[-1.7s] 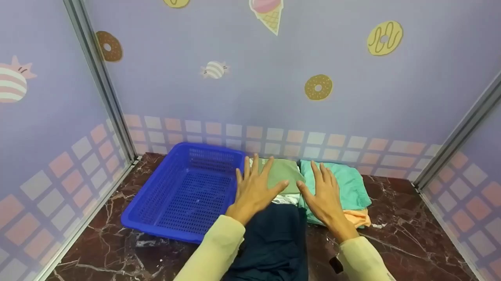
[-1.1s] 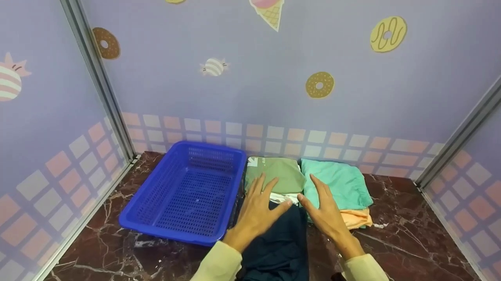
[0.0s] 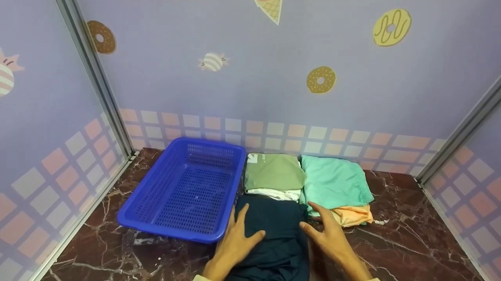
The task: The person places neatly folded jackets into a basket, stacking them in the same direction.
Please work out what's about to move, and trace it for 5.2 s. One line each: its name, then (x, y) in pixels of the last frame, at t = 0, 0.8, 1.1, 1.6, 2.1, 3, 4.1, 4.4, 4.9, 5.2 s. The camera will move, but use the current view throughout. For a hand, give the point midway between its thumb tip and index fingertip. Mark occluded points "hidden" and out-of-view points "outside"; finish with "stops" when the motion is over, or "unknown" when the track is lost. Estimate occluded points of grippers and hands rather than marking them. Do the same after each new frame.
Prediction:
folded dark teal clothes: (270, 238) (272, 238) (272, 238) (276, 238) (276, 238) (277, 239) (289, 235) (290, 229) (281, 220) (269, 211)
left hand: (252, 213) (246, 214) (247, 215) (251, 220) (254, 218) (252, 214) (260, 216) (260, 207) (247, 193) (238, 182)
right hand: (301, 209) (296, 221) (296, 222) (294, 223) (296, 222) (301, 218) (312, 218) (314, 210) (306, 198) (296, 189)

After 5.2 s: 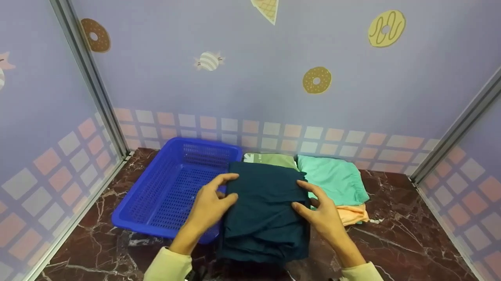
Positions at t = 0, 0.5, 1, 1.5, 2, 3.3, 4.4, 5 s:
folded dark teal clothes: (265, 211) (249, 197) (239, 194) (229, 192) (213, 190) (186, 185) (180, 198) (182, 197)
left hand: (234, 182) (220, 168) (212, 165) (203, 161) (190, 158) (166, 158) (161, 172) (166, 171)
right hand: (292, 189) (277, 177) (268, 176) (259, 177) (245, 178) (214, 170) (200, 180) (199, 176)

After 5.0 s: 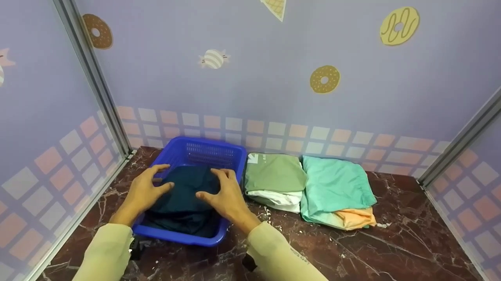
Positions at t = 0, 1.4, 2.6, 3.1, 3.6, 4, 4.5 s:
left hand: (169, 171) (233, 169) (270, 178) (265, 175) (253, 175) (253, 176) (254, 180)
right hand: (202, 177) (255, 167) (294, 173) (296, 175) (293, 174) (292, 177) (287, 181)

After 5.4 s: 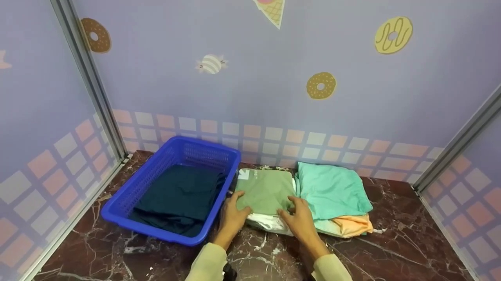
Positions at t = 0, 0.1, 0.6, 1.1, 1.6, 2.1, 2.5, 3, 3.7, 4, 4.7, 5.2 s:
folded olive green and white clothes: (265, 197) (265, 201) (266, 212) (267, 212) (265, 213) (263, 214) (266, 214) (275, 209) (265, 197) (251, 186) (216, 180) (194, 178)
left hand: (244, 197) (244, 198) (236, 197) (244, 200) (242, 200) (240, 202) (244, 204) (251, 197) (238, 184) (223, 174) (188, 165) (168, 161)
right hand: (281, 199) (282, 201) (290, 205) (286, 203) (284, 202) (281, 203) (283, 205) (295, 198) (291, 186) (277, 176) (242, 170) (221, 170)

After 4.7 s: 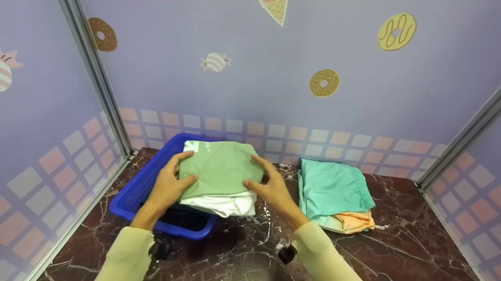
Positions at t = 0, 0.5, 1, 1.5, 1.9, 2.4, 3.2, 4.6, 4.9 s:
folded olive green and white clothes: (221, 176) (199, 174) (188, 180) (185, 187) stops
left hand: (193, 161) (173, 158) (161, 163) (158, 168) (157, 165) (187, 162) (233, 156) (285, 174) (295, 181)
right hand: (245, 166) (225, 166) (211, 173) (208, 178) (212, 178) (225, 175) (271, 166) (340, 175) (349, 181)

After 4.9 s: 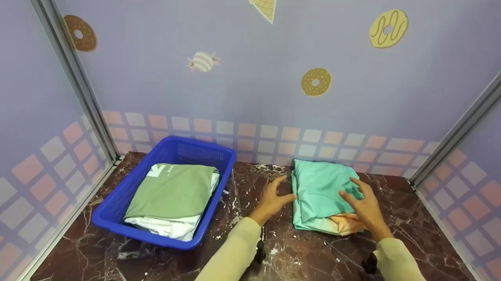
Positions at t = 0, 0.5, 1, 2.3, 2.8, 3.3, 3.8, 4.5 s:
folded mint and peach clothes: (327, 196) (325, 196) (319, 205) (314, 210) (314, 210) (308, 211) (304, 212) (301, 212)
left hand: (289, 183) (298, 190) (288, 190) (282, 195) (281, 195) (277, 191) (269, 195) (266, 189)
right hand: (344, 182) (344, 188) (340, 193) (337, 199) (335, 199) (331, 196) (338, 192) (334, 199)

